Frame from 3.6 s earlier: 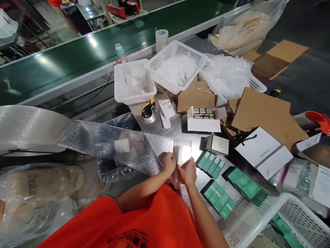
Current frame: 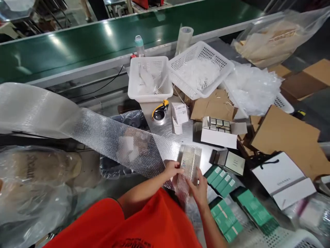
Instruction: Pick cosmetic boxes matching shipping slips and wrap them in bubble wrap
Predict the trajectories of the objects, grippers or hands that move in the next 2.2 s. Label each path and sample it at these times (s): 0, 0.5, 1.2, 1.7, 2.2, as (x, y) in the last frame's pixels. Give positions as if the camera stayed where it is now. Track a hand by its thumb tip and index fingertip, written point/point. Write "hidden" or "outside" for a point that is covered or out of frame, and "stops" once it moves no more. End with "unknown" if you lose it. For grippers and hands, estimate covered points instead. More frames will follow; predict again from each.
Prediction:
bubble wrap sheet: (180, 165) (178, 163) (181, 162) (177, 158) (178, 162)
left hand: (184, 166)/(183, 166) (180, 171)/(178, 166) (170, 193)/(178, 183) (161, 185)/(170, 187) (161, 187)/(169, 184)
right hand: (187, 176)/(195, 168) (177, 173)/(185, 164) (185, 174)/(192, 166) (181, 173)/(191, 165) outside

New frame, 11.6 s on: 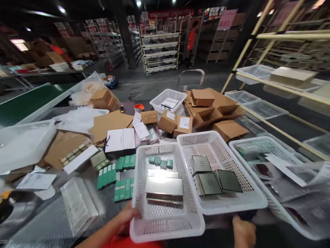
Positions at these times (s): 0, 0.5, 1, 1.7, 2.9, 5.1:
gold cosmetic box: (78, 204) (78, 204) (78, 204) (78, 204) (78, 204) (77, 196)
bubble wrap sheet: (75, 207) (75, 207) (75, 207) (75, 207) (75, 207) (77, 198)
black box cutter: hidden hidden hidden (60, 204) (121, 223) (115, 212)

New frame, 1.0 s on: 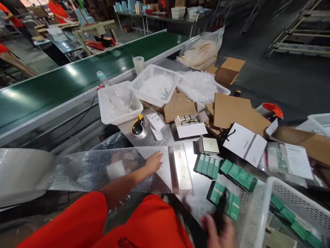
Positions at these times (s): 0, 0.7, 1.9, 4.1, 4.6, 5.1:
gold cosmetic box: (183, 169) (183, 169) (183, 169) (178, 162) (174, 166) (173, 164)
bubble wrap sheet: (176, 169) (176, 169) (176, 169) (177, 163) (174, 166) (172, 163)
black box cutter: hidden (164, 155) (214, 233) (223, 227) stops
left hand: (161, 163)/(164, 155) (160, 165)/(162, 149) (159, 165)/(162, 151) (173, 167)/(169, 165) (173, 160)/(169, 158) (174, 161)/(173, 155)

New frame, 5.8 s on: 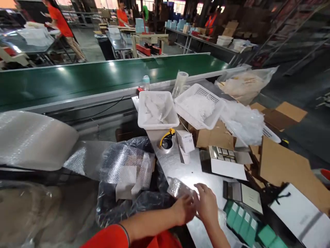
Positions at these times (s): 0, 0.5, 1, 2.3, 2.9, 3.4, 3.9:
gold cosmetic box: (192, 200) (192, 200) (192, 201) (201, 207) (203, 190) (200, 180) (202, 182)
bubble wrap sheet: (192, 200) (191, 200) (190, 200) (200, 206) (203, 189) (199, 179) (200, 181)
yellow tape dispenser: (167, 141) (169, 139) (221, 221) hidden (202, 219) (208, 212) (205, 234)
right hand: (192, 189)/(188, 185) (160, 143)/(161, 144) (225, 238)/(219, 229) unknown

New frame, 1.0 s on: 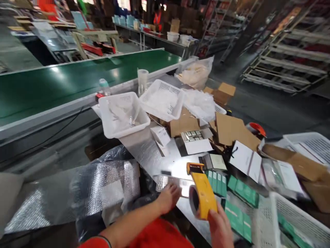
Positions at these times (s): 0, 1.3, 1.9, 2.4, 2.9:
gold cosmetic box: (179, 187) (188, 188) (186, 173) (182, 166) (183, 166)
bubble wrap sheet: (178, 187) (187, 188) (186, 173) (181, 165) (182, 166)
yellow tape dispenser: (201, 193) hidden (188, 199) (191, 190) (192, 211)
left hand: (178, 196)/(182, 196) (173, 197)/(182, 177) (169, 180)/(175, 160) (171, 174)/(175, 158) (171, 172)/(177, 156)

